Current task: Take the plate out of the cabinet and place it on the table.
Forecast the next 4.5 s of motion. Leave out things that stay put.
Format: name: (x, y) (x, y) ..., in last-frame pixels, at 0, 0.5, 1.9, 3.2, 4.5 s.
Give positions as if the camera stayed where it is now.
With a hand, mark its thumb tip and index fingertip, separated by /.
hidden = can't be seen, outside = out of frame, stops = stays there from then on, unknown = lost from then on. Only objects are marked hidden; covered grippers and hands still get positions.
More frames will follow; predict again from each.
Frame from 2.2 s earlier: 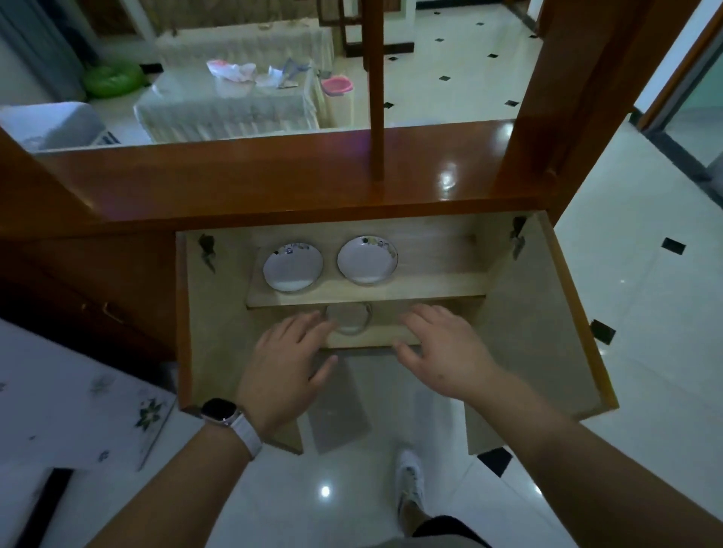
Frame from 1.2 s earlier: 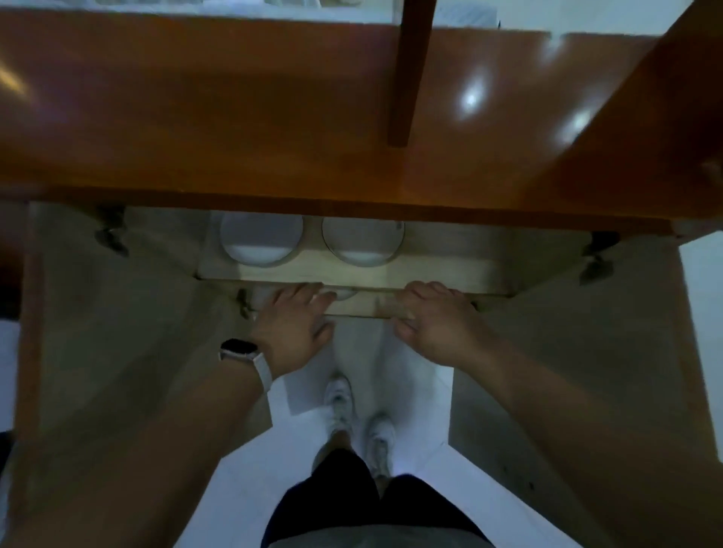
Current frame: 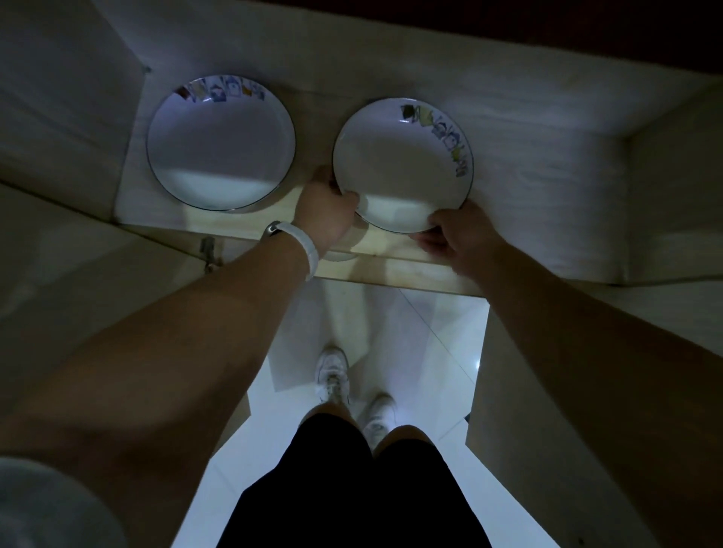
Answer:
white plate with cartoon rim: (402, 165) (453, 309) hidden hidden hidden
left hand: (353, 199)/(353, 185) (349, 325)/(364, 264) unknown
right hand: (434, 225)/(431, 203) (496, 357)/(488, 313) unknown

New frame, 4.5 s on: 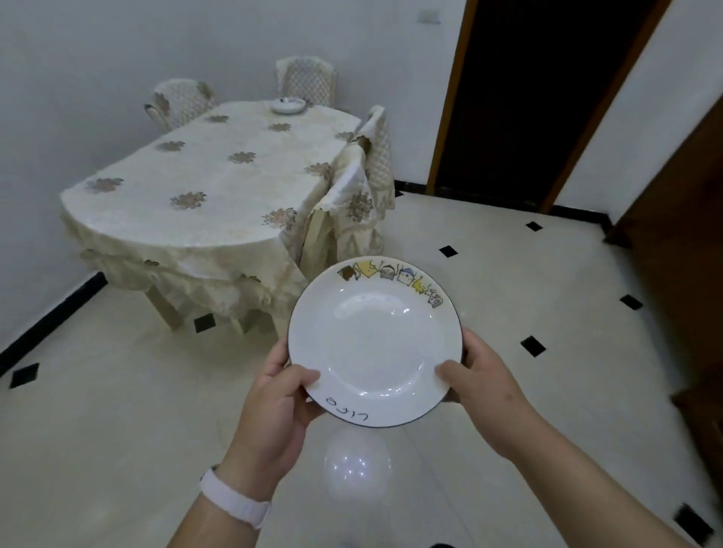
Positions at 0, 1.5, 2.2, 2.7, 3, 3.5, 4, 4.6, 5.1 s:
white plate with cartoon rim: (375, 341) (536, 168) (471, 112) (466, 98) (474, 79) (451, 72) (396, 66) (340, 76) (329, 94)
left hand: (316, 379)/(321, 331) (495, 190)/(500, 169) (445, 131)/(447, 115) (444, 118)/(444, 106) (454, 98)/(452, 86) (432, 93)/(429, 81) (382, 86)/(378, 75) (331, 95)/(326, 86) (328, 117)/(318, 110)
right hand: (441, 372)/(421, 336) (562, 197)/(555, 175) (496, 131)/(488, 117) (484, 119)/(476, 110) (489, 100)/(482, 89) (463, 95)/(457, 84) (412, 80)/(405, 68) (358, 89)/(348, 85) (343, 110)/(332, 106)

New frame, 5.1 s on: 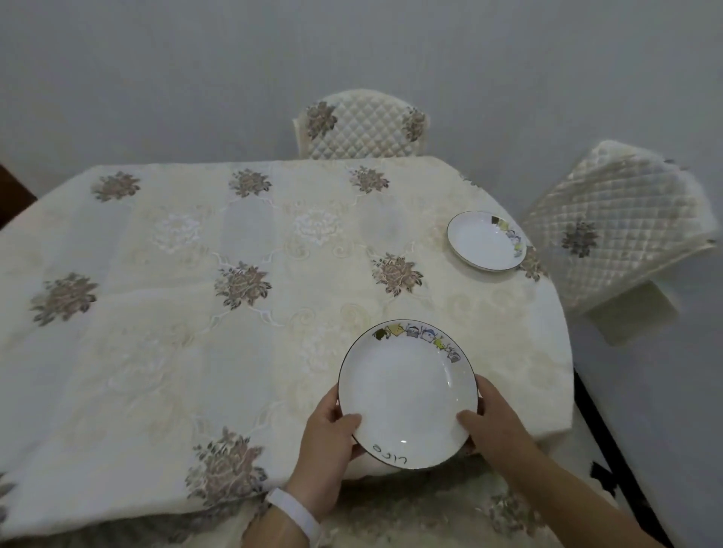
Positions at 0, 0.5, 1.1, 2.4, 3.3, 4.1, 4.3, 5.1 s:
white plate with cartoon rim: (408, 393) (427, 369) (429, 366) outside hidden hidden hidden hidden
left hand: (356, 421)/(359, 381) (376, 412)/(381, 380) (371, 409)/(372, 394) unknown
right hand: (465, 420)/(456, 381) (461, 395)/(447, 364) (453, 379)/(448, 362) outside unknown

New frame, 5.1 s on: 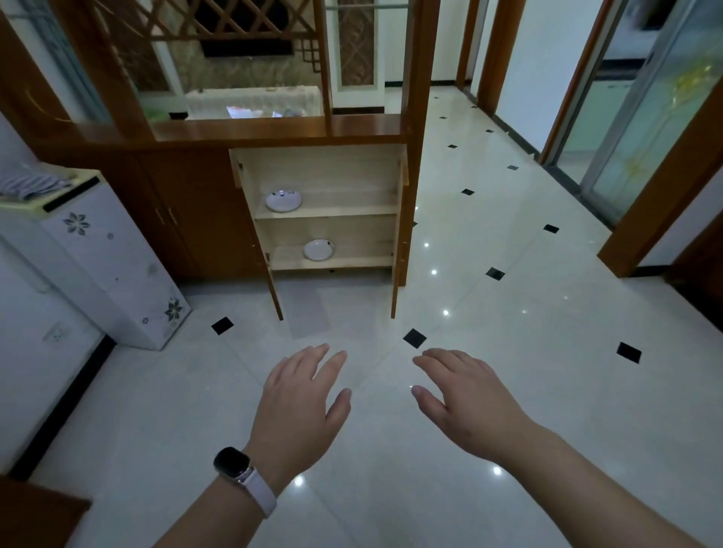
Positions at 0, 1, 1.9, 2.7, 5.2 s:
left hand: (345, 390)/(339, 358) (380, 232)/(372, 220) (329, 190)/(326, 187) (287, 168)/(282, 168) (274, 204)/(271, 208)
right hand: (417, 386)/(416, 364) (419, 227)/(415, 220) (359, 179)/(359, 177) (316, 160)/(316, 160) (300, 202)/(301, 206)

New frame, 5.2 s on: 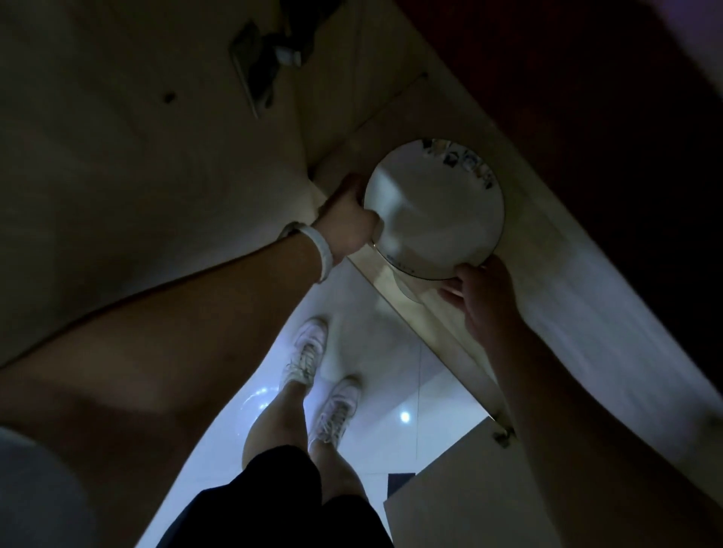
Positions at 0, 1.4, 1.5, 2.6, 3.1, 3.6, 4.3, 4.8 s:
white plate with cartoon rim: (434, 209) outside outside hidden hidden hidden hidden hidden
left hand: (381, 219)/(374, 199) outside outside unknown
right hand: (458, 272)/(455, 265) outside outside unknown

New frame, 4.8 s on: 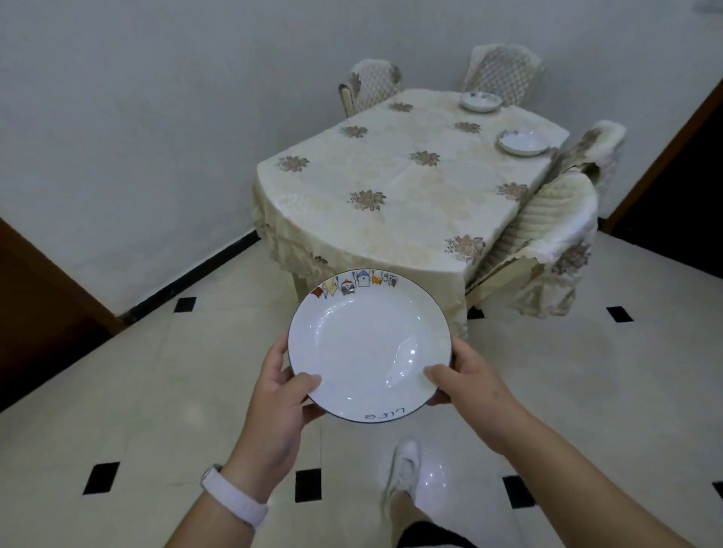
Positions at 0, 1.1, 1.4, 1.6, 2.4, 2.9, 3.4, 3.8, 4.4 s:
white plate with cartoon rim: (369, 346) (457, 167) (450, 152) (446, 151) (466, 177) (468, 194) stops
left hand: (317, 380)/(310, 330) (418, 183)/(423, 154) (415, 164)/(422, 138) (414, 159)/(422, 137) (435, 179)/(449, 162) (439, 192)/(449, 182) (439, 193)/(443, 186) (429, 172)/(432, 164) (439, 166)/(447, 162)
right hand: (426, 369)/(417, 348) (487, 184)/(483, 173) (475, 173)/(474, 158) (467, 174)/(468, 155) (479, 197)/(487, 190) (481, 210)/(490, 206) (482, 211)/(490, 211) (489, 197)/(499, 200) (487, 167)/(499, 174)

